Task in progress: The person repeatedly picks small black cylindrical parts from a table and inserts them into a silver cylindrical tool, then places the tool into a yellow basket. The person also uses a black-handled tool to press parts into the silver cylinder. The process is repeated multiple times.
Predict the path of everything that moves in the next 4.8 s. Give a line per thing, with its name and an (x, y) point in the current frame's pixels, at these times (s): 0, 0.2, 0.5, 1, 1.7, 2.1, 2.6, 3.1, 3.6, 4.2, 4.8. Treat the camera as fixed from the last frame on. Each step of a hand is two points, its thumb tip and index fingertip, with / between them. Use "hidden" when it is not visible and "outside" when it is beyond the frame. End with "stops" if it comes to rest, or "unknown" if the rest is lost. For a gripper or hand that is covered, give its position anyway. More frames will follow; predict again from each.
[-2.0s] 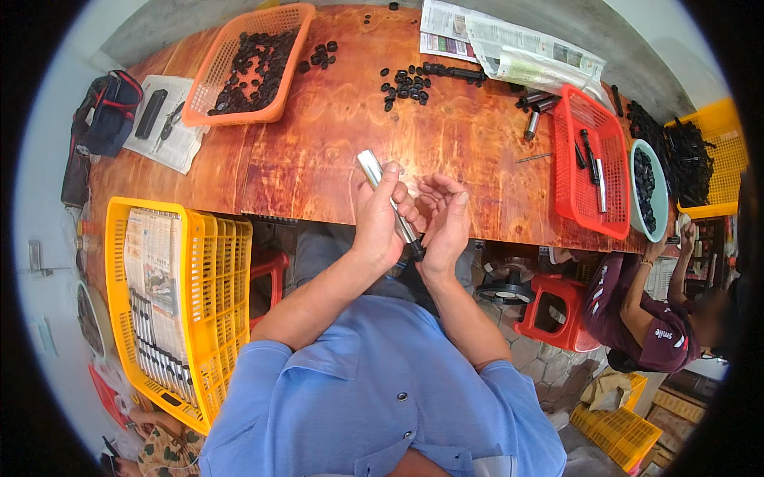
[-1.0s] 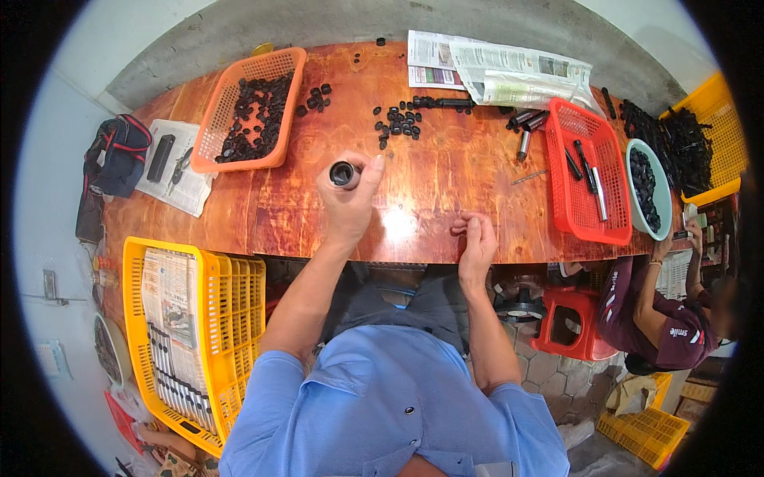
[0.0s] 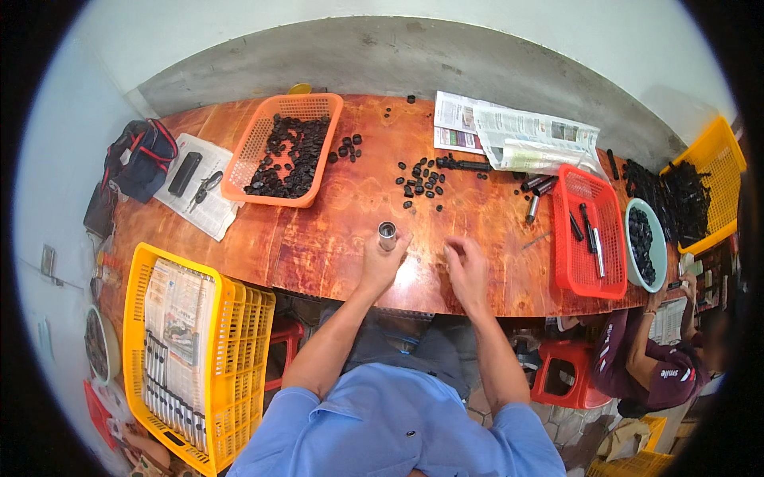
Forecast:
long silver cylinder with side opening: (387, 237) (378, 237) (383, 241) (381, 222) (407, 260) (415, 280) (427, 300) (428, 305) (427, 313) (427, 303) (433, 302)
round black end cap: (343, 151) (343, 151) (352, 157) (370, 168) (435, 245) (440, 242) (443, 272) (446, 275) (444, 280) (442, 264) (445, 261)
left hand: (409, 235)/(403, 243) (399, 230)/(394, 238) (399, 231)/(394, 239) (391, 224)/(393, 229) (396, 243)/(413, 245) (409, 259)/(433, 263) (423, 283)/(448, 293) (420, 282)/(448, 298) (419, 286)/(451, 310) (423, 275)/(445, 284) (430, 279)/(446, 265)
right hand: (449, 246)/(448, 239) (396, 184)/(394, 177) (353, 154)/(348, 146) (374, 172)/(372, 162) (443, 250)/(446, 241) (448, 249)/(448, 238) (451, 279)/(442, 264) (453, 286)/(444, 269) (461, 286)/(442, 279) (449, 278)/(441, 260) (451, 278)/(443, 261)

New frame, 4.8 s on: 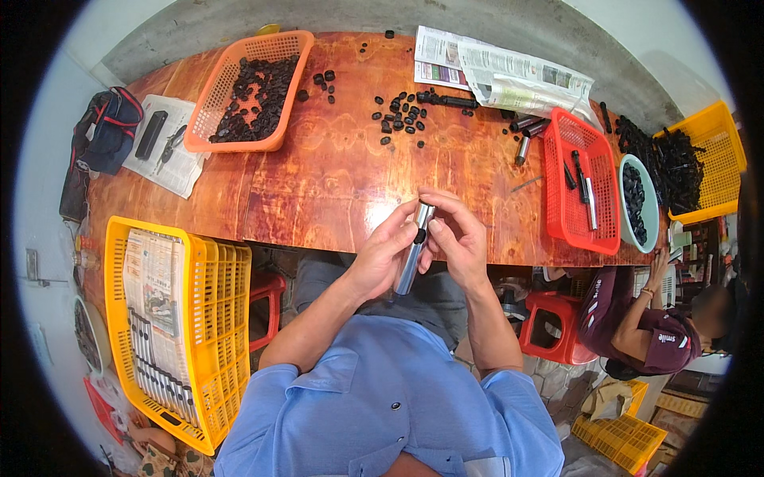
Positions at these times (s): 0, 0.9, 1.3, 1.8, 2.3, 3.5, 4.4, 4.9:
long silver cylinder with side opening: (414, 248) (399, 197) (353, 179) (340, 176) (368, 183) (364, 186) (381, 202) (388, 208)
round black end cap: (427, 202) (403, 184) (325, 152) (307, 153) hidden (329, 157) (361, 168) (384, 203)
left hand: (411, 222)/(428, 206) (391, 168)/(411, 178) (321, 141)/(336, 157) (306, 141)/(324, 157) (360, 164)/(369, 181) (324, 149)/(344, 161) (349, 161)/(378, 172) (362, 171)/(400, 190)
right hand: (435, 221)/(425, 202) (408, 189)/(407, 167) (416, 198)/(417, 187) (416, 201)/(415, 192) (415, 204)/(414, 197) stops

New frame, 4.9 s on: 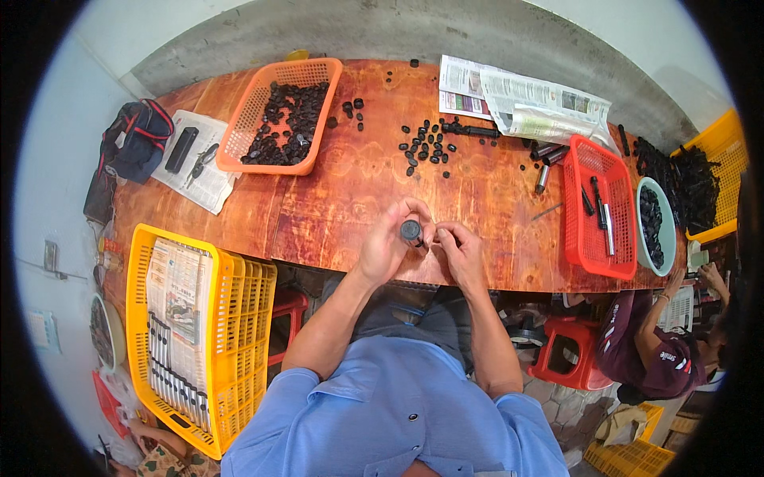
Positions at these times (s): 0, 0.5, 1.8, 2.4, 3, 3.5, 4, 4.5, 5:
long silver cylinder with side opening: (413, 235) (412, 260) (402, 257) (399, 254) (400, 254) (402, 253) (410, 255) (408, 265) (412, 281)
round black end cap: (409, 230) hidden (402, 217) (397, 217) (400, 215) (403, 214) (414, 216) (418, 224) (428, 242)
small black oval button: (445, 174) (445, 174) (447, 172) (449, 174) (450, 176) (451, 187) (413, 242) (413, 249) hidden
left hand: (390, 199)/(425, 219) (397, 225)/(408, 233) (406, 246)/(410, 234) (402, 243)/(406, 234) (404, 244)/(409, 230) (405, 254)/(409, 226) (414, 257)/(418, 227) (407, 247)/(418, 240) (415, 253)/(429, 262)
right hand: (441, 231)/(435, 229) (409, 271)/(420, 256) (447, 173)/(450, 168) (456, 162)/(459, 155) (452, 173)/(454, 167) (450, 190)/(453, 182) (421, 248)/(419, 234) (420, 257)/(421, 237) (428, 247)/(425, 240)

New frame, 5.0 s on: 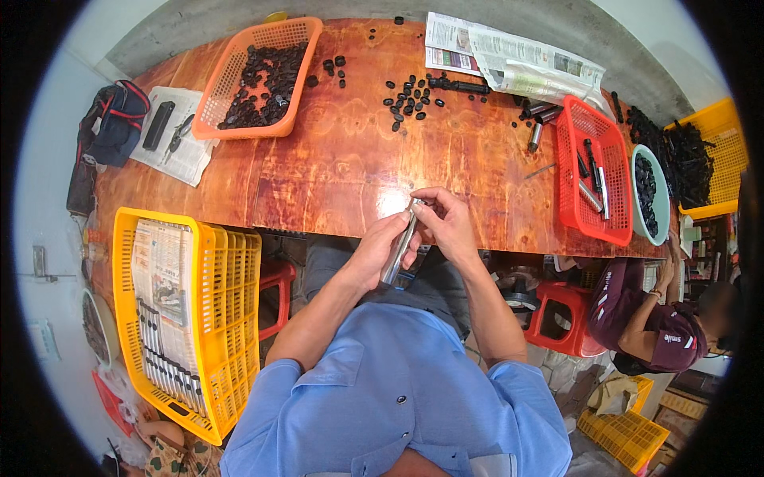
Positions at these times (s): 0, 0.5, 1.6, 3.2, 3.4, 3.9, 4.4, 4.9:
long silver cylinder with side opening: (401, 242) (406, 245) (417, 217) (411, 196) (411, 198) (410, 201) (410, 197) (399, 210)
round black end cap: (417, 200) (418, 201) (439, 188) hidden hidden hidden hidden (405, 167)
small black oval button: hidden hidden (423, 212) hidden hidden hidden hidden (400, 192)
left hand: (403, 212)/(418, 222) (408, 218)/(423, 224) (419, 220)/(421, 211) (411, 205)/(416, 188) (412, 206)/(416, 189) (411, 212)/(413, 191) (412, 205)/(412, 186) (390, 193)/(412, 194)
right hand: (417, 205)/(413, 198) (422, 205)/(414, 198) (440, 195)/(436, 178) (430, 176)/(435, 163) (421, 158)/(433, 139) (420, 164)/(435, 141) (421, 159)/(439, 142) (534, 131)/(544, 134)

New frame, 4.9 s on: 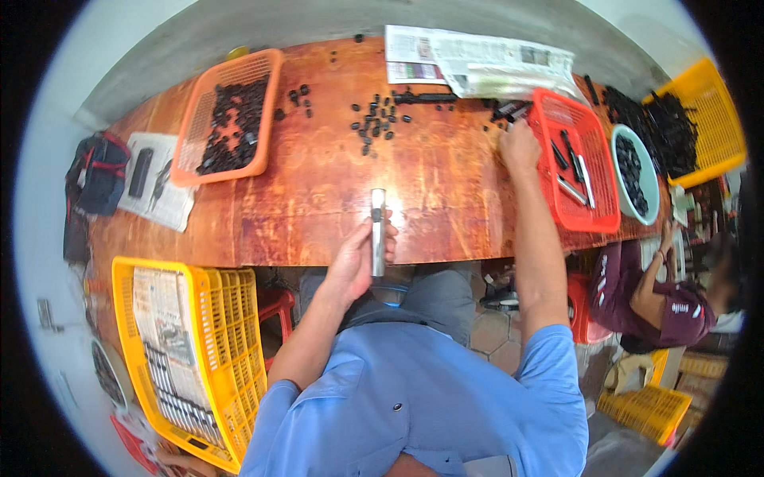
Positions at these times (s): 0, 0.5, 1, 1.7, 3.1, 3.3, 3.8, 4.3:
long silver cylinder with side opening: (378, 233) (390, 258) (407, 267) (411, 268) (409, 274) (411, 272) (407, 269) (388, 265)
round black end cap: (378, 190) (396, 232) (416, 255) (419, 256) (427, 264) (428, 263) (426, 260) (387, 222)
small black oval button: (377, 215) (388, 257) hidden hidden hidden hidden hidden (387, 254)
short silver tube: (497, 144) (486, 153) (440, 239) (435, 241) (436, 265) (438, 263) (437, 261) (492, 158)
left hand: (367, 218)/(390, 215) (392, 261)/(400, 244) (410, 285)/(419, 254) (411, 283)/(420, 259) (418, 287)/(415, 262) (419, 285)/(412, 259) (414, 276)/(407, 255) (370, 248)/(401, 238)
right hand: (506, 130)/(517, 131) (488, 146)/(487, 145) (446, 244)/(443, 210) (433, 247)/(436, 212) (477, 195)/(472, 250) (481, 195)/(473, 246) (485, 193)/(473, 242) (489, 126)/(489, 129)

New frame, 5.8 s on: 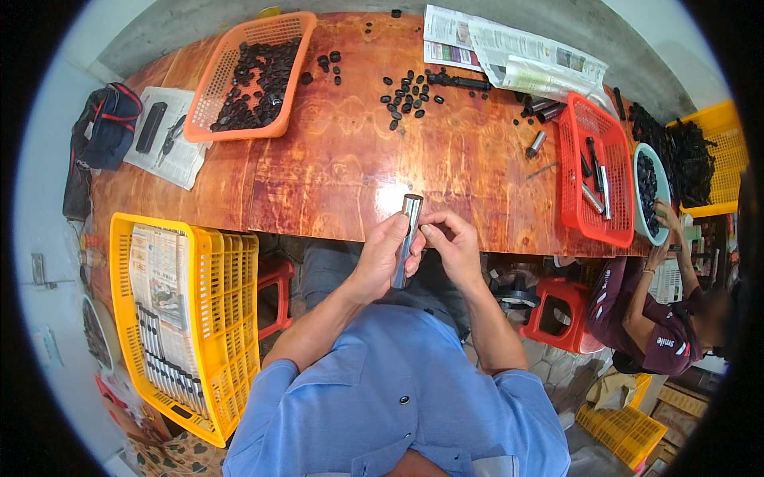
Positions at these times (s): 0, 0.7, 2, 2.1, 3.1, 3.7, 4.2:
long silver cylinder with side opening: (405, 241) (413, 247) (398, 229) (398, 229) (393, 253) (402, 261) (400, 270)
round black end cap: (413, 197) (413, 216) (378, 182) (376, 182) (392, 248) (400, 258) (400, 269)
left hand: (400, 215)/(424, 219) (407, 238)/(426, 227) (392, 201)/(394, 198) (392, 200)/(393, 198) (428, 279)/(416, 264) (436, 274)/(423, 264) (431, 285)/(411, 285)
right hand: (424, 226)/(421, 222) (420, 272)/(415, 228) (422, 239)/(403, 238) (423, 240)/(403, 240) (388, 288)/(384, 257) (390, 272)/(392, 256) (391, 299)/(383, 266)

